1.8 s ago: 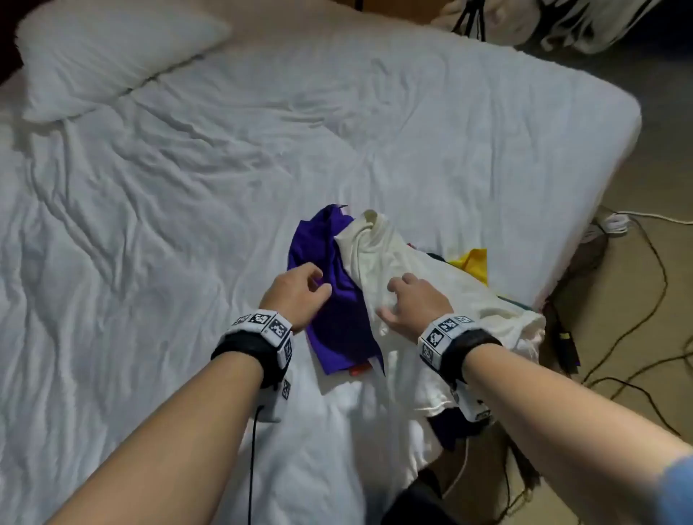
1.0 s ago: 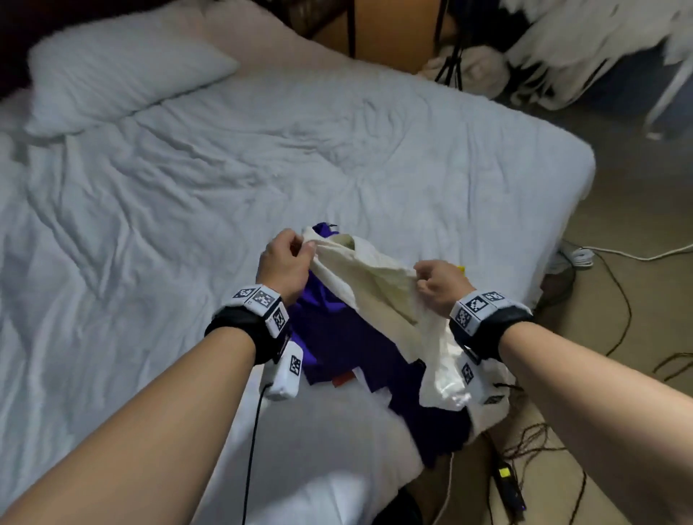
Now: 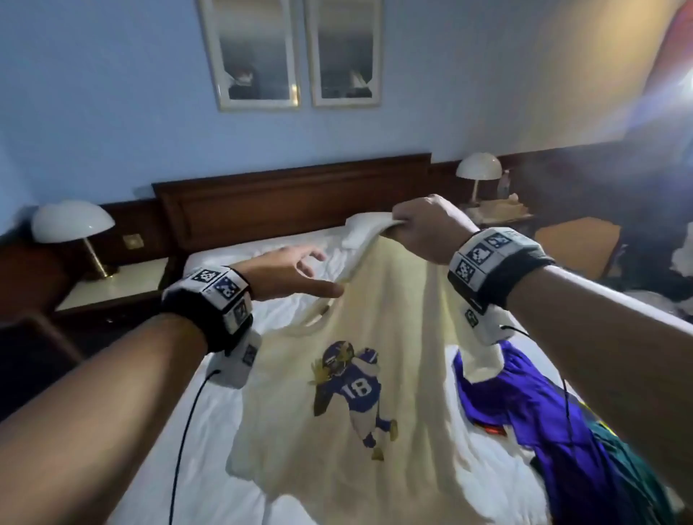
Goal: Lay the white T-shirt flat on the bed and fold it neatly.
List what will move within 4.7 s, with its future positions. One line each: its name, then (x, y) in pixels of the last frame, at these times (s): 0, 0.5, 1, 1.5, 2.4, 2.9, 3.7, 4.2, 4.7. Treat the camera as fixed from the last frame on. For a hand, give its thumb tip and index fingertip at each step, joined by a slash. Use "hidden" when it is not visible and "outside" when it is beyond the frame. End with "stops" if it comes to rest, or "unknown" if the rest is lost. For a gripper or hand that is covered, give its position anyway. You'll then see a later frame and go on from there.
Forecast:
white T-shirt with football player print: (363, 384) (355, 343) (365, 328) (279, 328) (217, 333) (303, 339) (294, 332) (290, 324) (287, 291)
left hand: (348, 290)/(330, 266) (321, 229)/(317, 242) (339, 278)/(318, 257) (279, 216)/(273, 227) (176, 184)/(185, 192) (204, 297)/(225, 277) (221, 289)/(223, 299) (186, 274)/(193, 281) (196, 260)/(187, 265)
right hand: (379, 230)/(406, 238) (384, 265)/(392, 261) (341, 232)/(340, 237) (305, 256)/(306, 266) (267, 291)/(273, 287) (316, 261)/(310, 264) (353, 274)/(358, 277) (395, 269)/(393, 281) (369, 252)/(370, 248)

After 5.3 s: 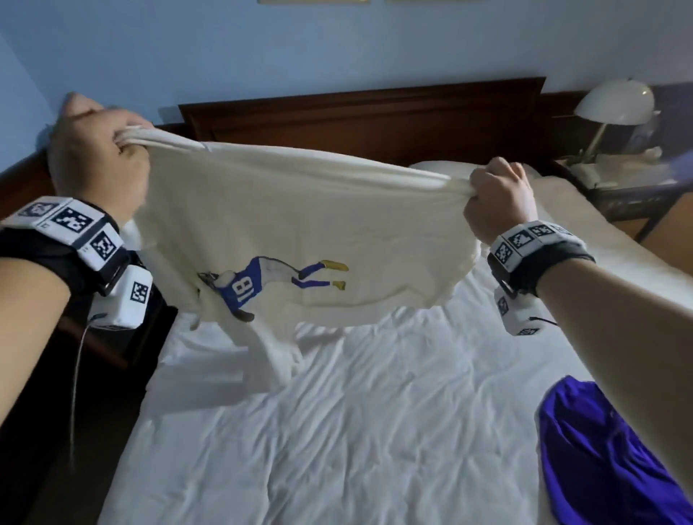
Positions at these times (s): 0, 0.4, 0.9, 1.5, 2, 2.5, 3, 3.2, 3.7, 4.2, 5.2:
white T-shirt with football player print: (303, 244) (316, 384) (337, 484) (348, 489) (348, 496) (330, 519) outside outside outside (309, 515) (279, 492)
left hand: (122, 145)/(140, 137) (178, 490)/(187, 480) outside outside outside outside outside outside outside outside outside
right hand: (487, 197)/(479, 195) (480, 402)/(476, 407) outside outside outside outside outside outside outside outside (196, 424)/(190, 426)

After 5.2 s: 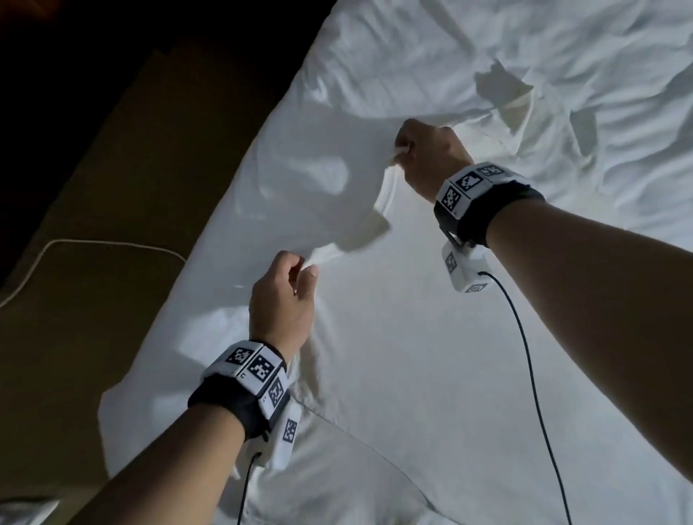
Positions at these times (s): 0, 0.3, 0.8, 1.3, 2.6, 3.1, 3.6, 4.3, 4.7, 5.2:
white T-shirt with football player print: (498, 336) (514, 349) (516, 403) (549, 423) (621, 370) (590, 324) (578, 314) (595, 325) (575, 325) (574, 446)
left hand: (308, 263)/(302, 268) (315, 288)/(293, 308) (300, 404)/(278, 405) (412, 481)/(401, 443) (488, 352)/(500, 366) (515, 285)/(511, 288) (518, 273)/(515, 259) (533, 422)/(540, 348) (450, 359)/(483, 334) (401, 480)/(455, 464)
right hand: (410, 153)/(398, 149) (409, 180)/(390, 152) (424, 295)/(417, 268) outside outside outside outside (675, 472)/outside (667, 494)/(643, 460) outside

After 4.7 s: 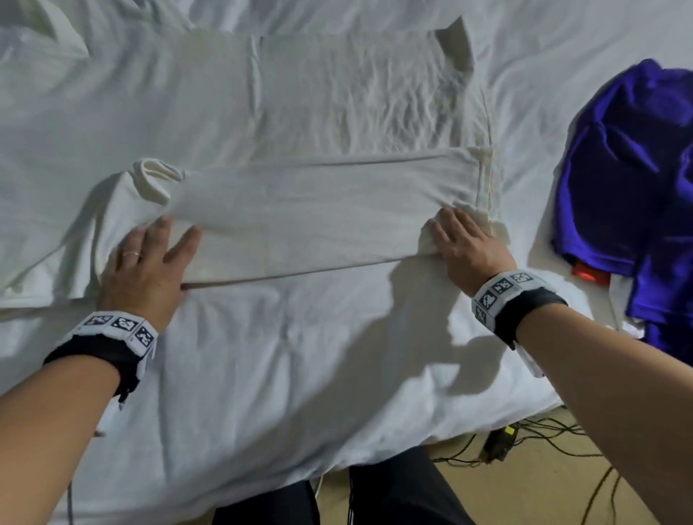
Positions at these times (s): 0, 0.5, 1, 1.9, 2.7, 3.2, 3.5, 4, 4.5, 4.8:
white T-shirt with football player print: (249, 168) (280, 276) (282, 308) (303, 299) (291, 298) (277, 303) (268, 306) (232, 323) (230, 361) (245, 352)
left hand: (159, 281)/(190, 237) (131, 416)/(195, 366) (304, 422)/(284, 370) (344, 399)/(311, 332) (342, 407)/(302, 336) (193, 452)/(155, 403) (104, 422)/(116, 410) (21, 395)/(6, 386) (31, 452)/(5, 486) (18, 464)/(14, 491)
right hand: (450, 248)/(439, 233) (506, 343)/(483, 332) (557, 315)/(558, 303) (524, 287)/(540, 304) (431, 357)/(434, 309) (312, 377)/(308, 329) (245, 385)/(240, 338) (178, 367)/(175, 329) (169, 248)/(183, 245) (156, 285)/(156, 260)

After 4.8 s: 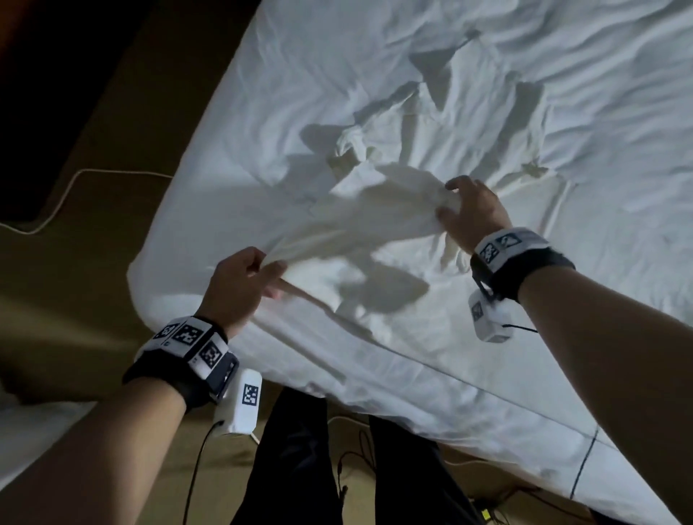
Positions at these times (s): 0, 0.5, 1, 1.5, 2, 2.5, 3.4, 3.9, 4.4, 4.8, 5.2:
white T-shirt with football player print: (531, 308) (509, 294) (493, 285) (502, 288) (513, 281) (524, 277) (534, 277) (490, 304) (515, 285) (518, 292) (518, 291)
left hand: (286, 263)/(268, 279) (279, 279)/(269, 284) (271, 274)/(261, 272) (265, 253)/(254, 263) (320, 288)/(306, 239) (338, 311)/(305, 248) (319, 299)/(294, 242) (315, 294)/(290, 234) (285, 298)/(305, 253) (276, 279)/(287, 277) (263, 282)/(272, 284)
right hand: (443, 207)/(448, 189) (379, 163)/(380, 150) (383, 134)/(389, 137) (385, 154)/(387, 138) (369, 245)/(373, 204) (396, 284)/(399, 237) (416, 235)/(417, 227) (380, 150)/(374, 148) (441, 337)/(437, 336) (438, 351)/(435, 351) (434, 361)/(433, 361)

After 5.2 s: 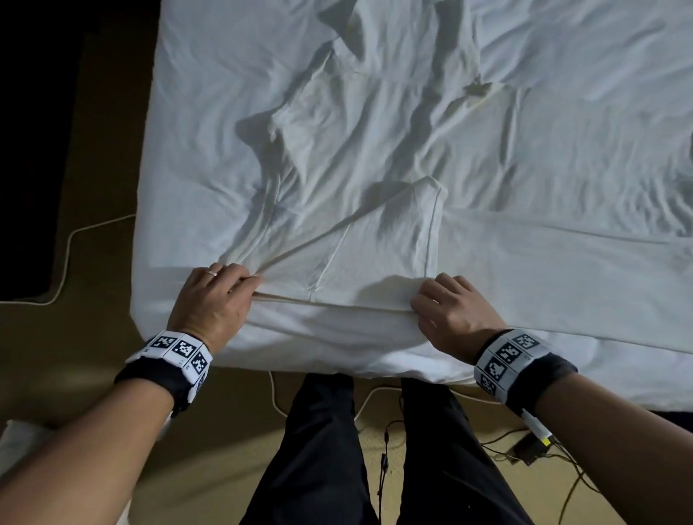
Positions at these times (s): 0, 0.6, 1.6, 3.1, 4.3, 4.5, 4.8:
white T-shirt with football player print: (487, 217) (478, 215) (507, 203) (488, 235) (514, 251) stops
left hand: (242, 282)/(253, 281) (341, 291)/(323, 242) (479, 131)/(462, 115) (433, 202)/(417, 206) (508, 220)/(485, 178) (509, 219)/(486, 176) (514, 216)/(488, 172)
right hand: (427, 308)/(426, 309) (371, 272)/(386, 223) (636, 158)/(625, 149) outside outside outside outside

